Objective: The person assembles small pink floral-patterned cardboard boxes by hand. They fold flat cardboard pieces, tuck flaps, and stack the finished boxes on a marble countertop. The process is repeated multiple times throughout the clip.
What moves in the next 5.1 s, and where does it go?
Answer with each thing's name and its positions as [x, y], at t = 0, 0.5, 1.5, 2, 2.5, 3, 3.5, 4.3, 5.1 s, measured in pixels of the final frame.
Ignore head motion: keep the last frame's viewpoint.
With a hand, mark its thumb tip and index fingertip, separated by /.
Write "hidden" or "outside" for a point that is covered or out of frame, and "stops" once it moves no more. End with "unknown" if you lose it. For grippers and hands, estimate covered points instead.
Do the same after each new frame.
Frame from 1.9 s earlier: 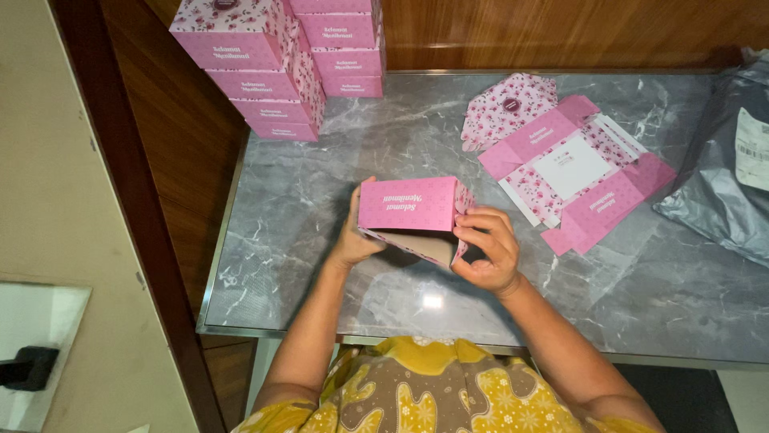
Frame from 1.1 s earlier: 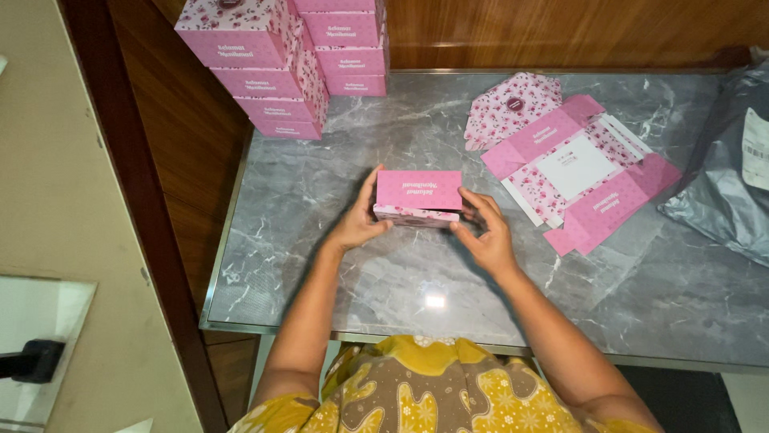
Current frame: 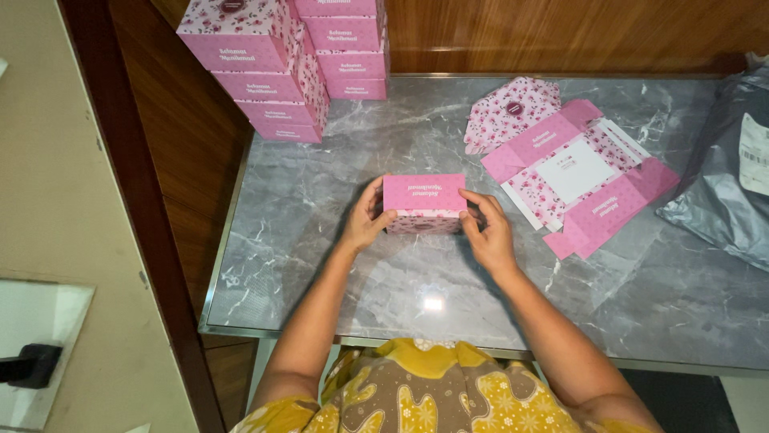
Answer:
pink floral cardboard box: [424, 202] [413, 220] [356, 119] [348, 102] [354, 110] stops
pink floral cardboard box: [572, 167] [572, 167] [572, 167] [572, 167] [572, 167] [577, 166] [567, 137] [443, 179] [448, 178]
left hand: [396, 213]/[384, 176] [380, 200]/[380, 182] [338, 159]/[319, 146] [343, 144]/[329, 128] [380, 164]/[367, 144] [468, 194]/[465, 169] [481, 189]/[479, 165] [386, 212]/[381, 198] [421, 256]/[430, 233]
right hand: [462, 213]/[463, 191] [449, 221]/[450, 193] [372, 171]/[378, 124] [359, 153]/[366, 111] [402, 174]/[409, 133] [524, 217]/[547, 187] [581, 167]/[582, 170] [517, 199]/[532, 176] [459, 228]/[452, 210]

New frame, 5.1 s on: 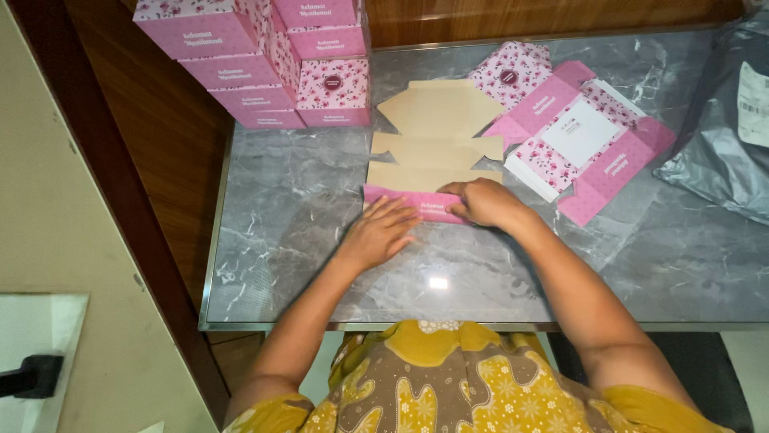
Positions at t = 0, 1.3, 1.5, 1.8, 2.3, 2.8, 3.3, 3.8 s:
pink floral cardboard box: [435, 159] [440, 168] [432, 186] [430, 191] [432, 186] [426, 160] [420, 193] [426, 199]
left hand: [413, 242]/[420, 217] [378, 228]/[373, 224] [365, 229]/[362, 226] [363, 197]/[363, 194] [415, 183]/[374, 138] [341, 164]/[317, 144] [340, 202]/[334, 184] [331, 229]/[342, 191]
right hand: [450, 209]/[442, 191] [492, 242]/[511, 178] [505, 272]/[496, 204] [478, 233]/[475, 224] [471, 191]/[476, 186] [475, 206]/[466, 199] [501, 214]/[510, 173] [527, 205]/[510, 182]

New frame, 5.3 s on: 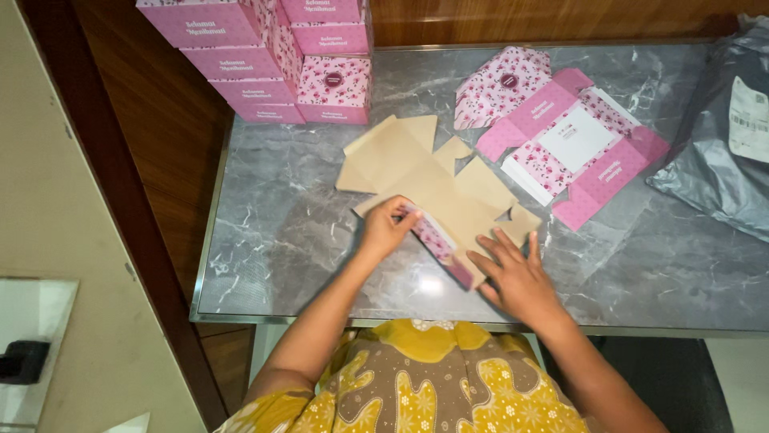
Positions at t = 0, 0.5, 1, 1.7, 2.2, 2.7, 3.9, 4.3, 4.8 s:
pink floral cardboard box: [435, 196] [439, 184] [429, 177] [426, 177] [423, 187] [421, 191] [420, 188] [435, 155] [493, 185]
left hand: [419, 215]/[413, 208] [421, 202]/[412, 199] [433, 204]/[425, 200] [437, 208]/[436, 209] [432, 228]/[431, 224] [437, 239]/[426, 205] [452, 201]/[461, 204] [483, 205]/[495, 192] [455, 200]/[474, 186]
right hand: [482, 287]/[469, 254] [472, 257]/[479, 243] [465, 217]/[474, 216] [458, 215]/[453, 201] [494, 190]/[520, 154] [504, 187]/[501, 172] [479, 225]/[474, 217] [491, 234]/[498, 199] [542, 192]/[563, 163]

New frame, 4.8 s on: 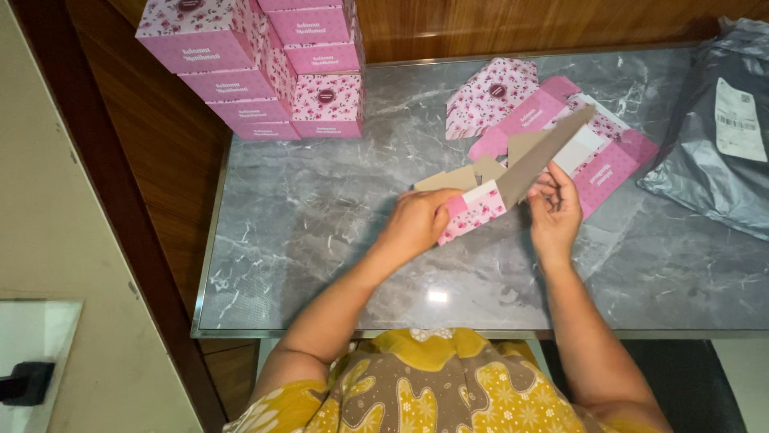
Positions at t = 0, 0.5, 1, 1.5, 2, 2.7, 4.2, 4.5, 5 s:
pink floral cardboard box: [484, 189] [473, 179] [465, 160] [457, 163] [462, 150] [445, 174] [445, 179] stops
left hand: [447, 205]/[465, 191] [429, 193]/[444, 182] [438, 199]/[454, 178] [442, 202]/[457, 166] [441, 212]/[462, 185] [365, 170]/[396, 144] [422, 188]/[431, 174] [429, 195]/[440, 178] [434, 206]/[443, 189]
right hand: [533, 194]/[551, 165] [502, 185]/[508, 169] [477, 195]/[492, 187] [471, 201]/[475, 194] [465, 205]/[468, 198] [449, 216]/[452, 191] [471, 188]/[473, 183] [470, 190]/[473, 177] [456, 185]/[462, 174]

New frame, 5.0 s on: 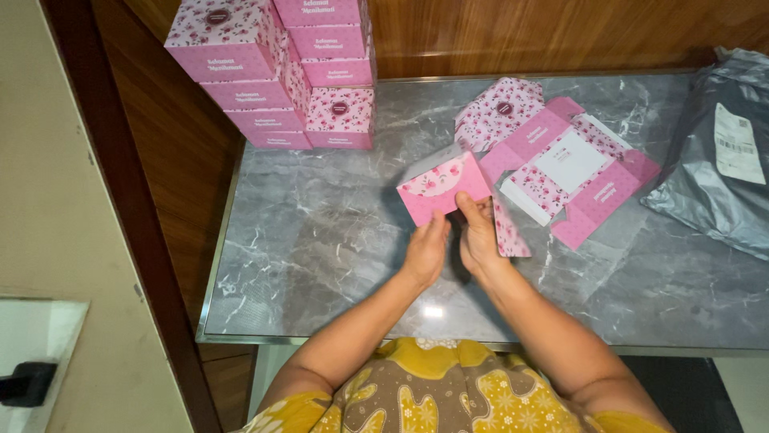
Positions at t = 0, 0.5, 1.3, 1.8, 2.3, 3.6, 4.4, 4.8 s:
pink floral cardboard box: [449, 192] [439, 200] [438, 218] [434, 221] [432, 219] [415, 217] [414, 204] [423, 205]
left hand: [439, 214]/[448, 199] [384, 234]/[378, 215] [398, 227]/[373, 195] [394, 224]/[396, 207] [395, 225]/[401, 212] [400, 247]/[376, 198] [391, 231]/[374, 179] [391, 211]/[385, 178]
right hand: [461, 195]/[467, 185] [462, 234]/[452, 217] [518, 210]/[497, 198] [477, 219]/[492, 194] [467, 220]/[474, 196] [456, 249]/[474, 224] [454, 230]/[462, 199] [457, 223]/[457, 200]

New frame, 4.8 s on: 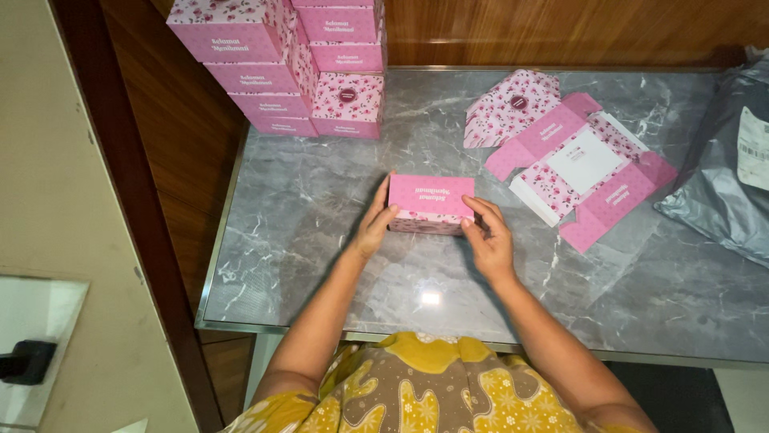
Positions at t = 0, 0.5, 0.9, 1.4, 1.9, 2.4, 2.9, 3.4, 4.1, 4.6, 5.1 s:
pink floral cardboard box: [430, 202] [434, 202] [431, 202] [432, 203] [436, 201] [426, 217] [397, 124] [343, 80] [334, 81] stops
left hand: [397, 206]/[392, 172] [402, 218]/[394, 172] [402, 212]/[391, 172] [405, 214]/[393, 177] [408, 214]/[394, 179] [403, 210]/[388, 176] [314, 142]/[315, 131] [329, 125]/[335, 120] [335, 122]/[335, 119] [422, 176]/[423, 165] [487, 183]/[482, 164]
right hand: [464, 222]/[466, 197] [466, 223]/[472, 191] [467, 221]/[468, 192] [467, 214]/[466, 193] [468, 213]/[469, 187] [455, 210]/[458, 185] [424, 132]/[437, 117] [374, 69]/[373, 69] [389, 88]/[390, 82] [498, 195]/[522, 157] [538, 199]/[545, 190]

